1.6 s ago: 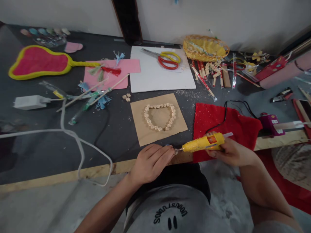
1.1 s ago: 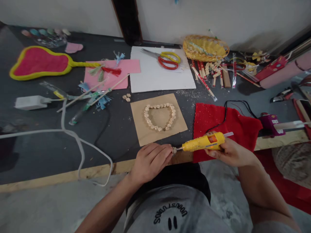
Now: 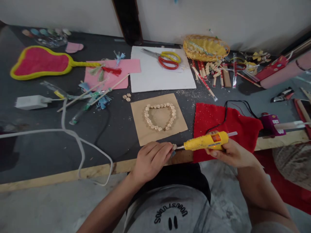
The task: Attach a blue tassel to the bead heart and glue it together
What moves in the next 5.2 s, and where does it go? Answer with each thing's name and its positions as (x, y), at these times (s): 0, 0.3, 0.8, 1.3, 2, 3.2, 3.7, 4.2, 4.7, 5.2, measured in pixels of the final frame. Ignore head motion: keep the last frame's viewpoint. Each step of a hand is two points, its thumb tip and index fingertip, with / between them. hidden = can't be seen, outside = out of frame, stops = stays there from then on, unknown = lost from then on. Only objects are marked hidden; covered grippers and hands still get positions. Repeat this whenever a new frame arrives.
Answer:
yellow hot glue gun: (209, 140) (206, 141) (205, 141) (207, 141) (227, 102) (206, 87) stops
wooden bead with blue tassel: (174, 148) (175, 150) (176, 152) (176, 152) (174, 150) (176, 151) (177, 152) (173, 148) (177, 150) (180, 153)
left hand: (170, 150)/(173, 148) (169, 154)/(173, 151) (169, 156)/(175, 153) (170, 155)/(174, 152) (171, 150)/(172, 149) (172, 153)/(175, 152) (173, 153)/(175, 153) (171, 147)/(172, 148) (172, 152)/(175, 152) (175, 154)/(177, 151)
right hand: (210, 153)/(210, 156) (208, 152)/(211, 156) (209, 154)/(207, 155) (210, 153)/(208, 155) (224, 109)/(224, 111) (189, 148)/(180, 138) (182, 159)/(175, 149) (178, 163)/(172, 144) (186, 154)/(184, 147) (182, 155)/(181, 151)

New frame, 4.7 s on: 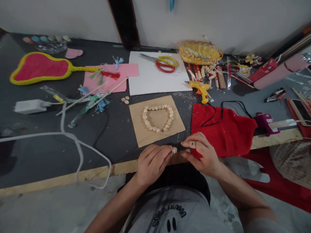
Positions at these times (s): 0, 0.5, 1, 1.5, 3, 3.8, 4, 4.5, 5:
wooden bead with blue tassel: (174, 150) (177, 152) (177, 152) (177, 153) (178, 153) (178, 155) (178, 156) (178, 156) (171, 149)
left hand: (170, 152)/(173, 151) (173, 153)/(175, 150) (173, 153)/(176, 152) (173, 153)/(176, 153) (174, 154)/(179, 154) (174, 154)/(179, 147) (177, 156)/(180, 153) (173, 153)/(178, 141) (164, 168)/(170, 156)
right hand: (183, 153)/(181, 146) (180, 154)/(178, 150) (179, 153)/(177, 150) (179, 153)/(176, 151) (180, 154)/(179, 152) (181, 155)/(181, 155) (180, 155)/(180, 156) (181, 155)/(182, 157) (173, 146)/(174, 145)

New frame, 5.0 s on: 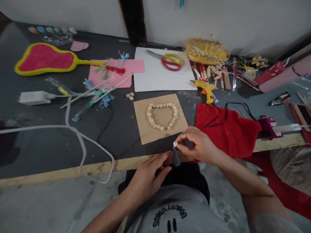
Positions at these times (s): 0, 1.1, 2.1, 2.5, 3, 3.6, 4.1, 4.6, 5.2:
wooden bead with blue tassel: (175, 148) (166, 136) (168, 136) (176, 134) (178, 134) (176, 142) (182, 138) stops
left hand: (167, 166)/(173, 155) (168, 160)/(173, 156) (156, 146)/(162, 136) (166, 147)/(174, 133) (168, 142)/(174, 134) (175, 142)/(178, 144) (181, 143)/(182, 140) stops
right hand: (177, 144)/(178, 144) (168, 134)/(168, 132) (171, 136)/(168, 133) (180, 135)/(178, 133) (181, 136)/(180, 133) (179, 143)/(178, 140) (183, 138)/(183, 136) stops

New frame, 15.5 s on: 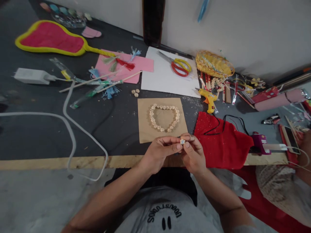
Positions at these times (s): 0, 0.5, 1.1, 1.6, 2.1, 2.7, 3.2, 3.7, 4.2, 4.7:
yellow hot glue gun: (209, 97) (209, 97) (209, 97) (208, 98) (222, 93) (219, 143) (215, 148) (216, 149) (216, 150) (218, 151)
right hand: (185, 143)/(183, 141) (184, 141)/(183, 138) (188, 143)/(183, 137) (208, 104)/(212, 106) (219, 101)/(218, 102) (219, 156)/(207, 159) (209, 161)/(204, 161) (211, 163)/(205, 161) (211, 165)/(204, 161) (215, 166)/(207, 164)

